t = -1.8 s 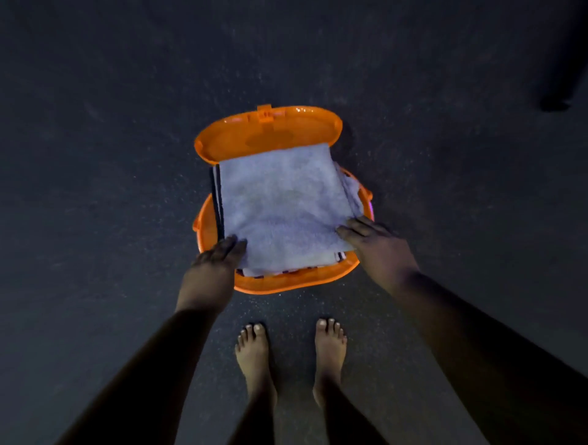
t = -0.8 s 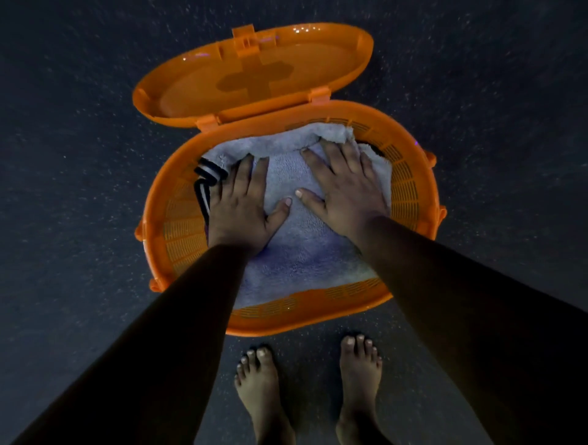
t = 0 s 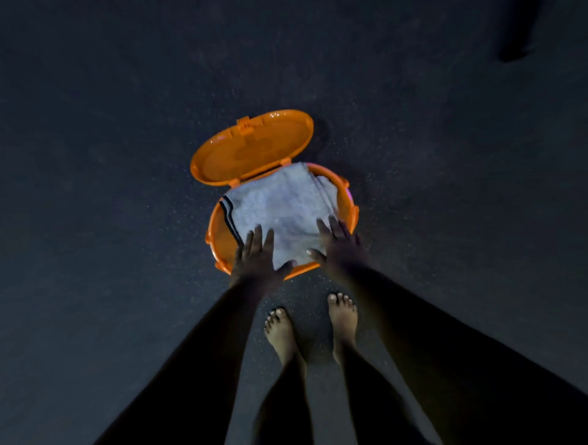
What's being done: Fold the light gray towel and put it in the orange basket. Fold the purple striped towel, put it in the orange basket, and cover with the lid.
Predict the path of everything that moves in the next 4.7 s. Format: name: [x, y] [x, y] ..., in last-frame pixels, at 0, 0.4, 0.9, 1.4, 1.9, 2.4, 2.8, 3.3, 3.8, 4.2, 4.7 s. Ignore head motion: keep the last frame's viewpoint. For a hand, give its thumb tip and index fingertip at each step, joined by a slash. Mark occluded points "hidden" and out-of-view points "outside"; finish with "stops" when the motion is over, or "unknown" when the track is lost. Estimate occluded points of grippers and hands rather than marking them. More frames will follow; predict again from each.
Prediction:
left hand: [295, 264]/[269, 230] outside/[364, 331] unknown
right hand: [312, 252]/[324, 221] outside/[504, 372] unknown

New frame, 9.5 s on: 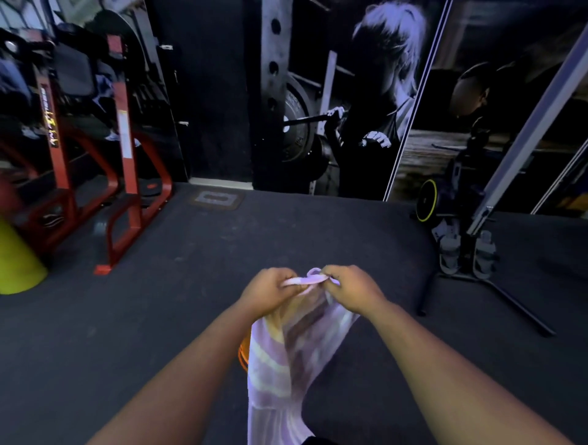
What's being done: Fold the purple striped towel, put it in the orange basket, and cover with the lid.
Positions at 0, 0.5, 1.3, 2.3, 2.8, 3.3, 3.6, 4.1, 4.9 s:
purple striped towel: [292, 350] [320, 341] [324, 344] [318, 345] [324, 344] [296, 318] [322, 300] [332, 314] [308, 297]
left hand: [306, 286]/[292, 291] [241, 306]/[240, 314] [271, 270]/[268, 291] [303, 272]/[313, 283] [319, 284]/[321, 287] [252, 247]/[258, 253] [244, 226]/[253, 226] [290, 249]/[280, 246] [283, 252]/[306, 268]
right hand: [326, 282]/[320, 280] [385, 262]/[391, 272] [386, 263]/[379, 256] [326, 264]/[325, 269] [324, 266]/[331, 276] [362, 304]/[370, 297] [391, 216]/[404, 227] [378, 267]/[386, 248] [352, 237]/[346, 235]

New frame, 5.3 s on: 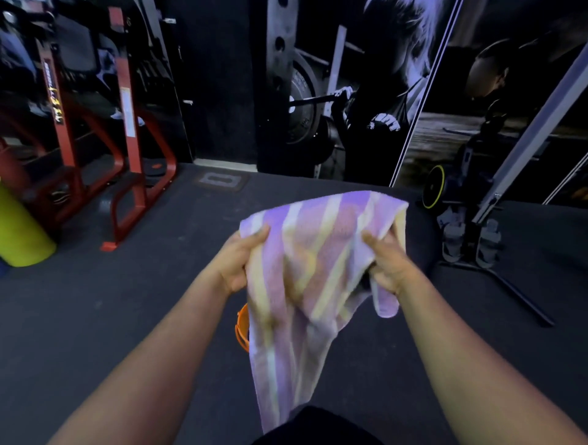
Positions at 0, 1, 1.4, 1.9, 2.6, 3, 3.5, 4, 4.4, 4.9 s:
purple striped towel: [311, 280] [301, 285] [292, 292] [294, 293] [305, 293] [300, 289] [310, 240] [304, 272] [277, 302] [280, 276]
left hand: [269, 225]/[277, 226] [250, 227]/[249, 239] [241, 221]/[239, 234] [236, 213]/[215, 210] [240, 231]/[244, 219] [236, 228]/[241, 223] [242, 150]/[252, 162] [254, 225]/[256, 221] [239, 243]/[233, 257] [234, 230]/[211, 224]
right hand: [343, 242]/[345, 234] [345, 241]/[344, 242] [349, 241]/[348, 239] [356, 239]/[371, 231] [373, 247]/[372, 230] [377, 249]/[370, 242] [357, 242]/[359, 231] [360, 251]/[355, 254] [337, 279]/[335, 273] [352, 250]/[354, 239]

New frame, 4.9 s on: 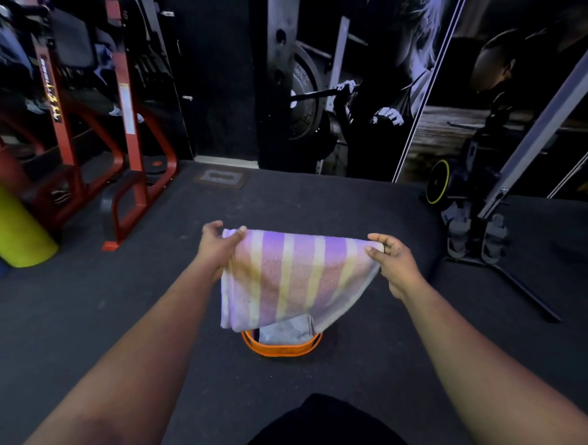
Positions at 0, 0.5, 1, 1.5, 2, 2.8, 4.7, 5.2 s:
purple striped towel: [294, 278] [291, 281] [274, 235] [263, 290] [277, 281] [281, 315] [275, 327] [275, 327]
orange basket lid: hidden hidden hidden hidden [281, 280] [281, 280] [279, 278] [281, 258]
left hand: [246, 231]/[220, 224] [236, 229]/[225, 222] [208, 163]/[218, 169] [210, 240]/[203, 251] [244, 262]/[235, 262] [256, 310]/[249, 308] unknown
right hand: [368, 251]/[369, 239] [360, 255]/[358, 247] [328, 250]/[331, 236] [320, 256]/[333, 244] [311, 270]/[327, 264] [305, 311]/[314, 311] [270, 277]/[274, 284] [287, 242]/[281, 250]

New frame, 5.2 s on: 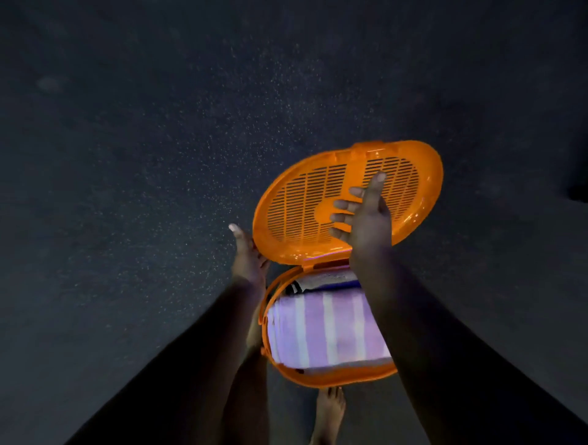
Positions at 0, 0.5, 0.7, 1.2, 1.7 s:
orange basket lid: [344, 204] [380, 324] [362, 333] [345, 317] [346, 317]
left hand: [238, 225]/[262, 227] [312, 357]/[308, 337] [344, 398]/[332, 359] [339, 386]/[346, 357] [341, 392]/[347, 358]
right hand: [381, 178]/[350, 193] [409, 369]/[388, 378] [386, 406]/[366, 406] [358, 386]/[355, 392] [357, 382]/[351, 375]

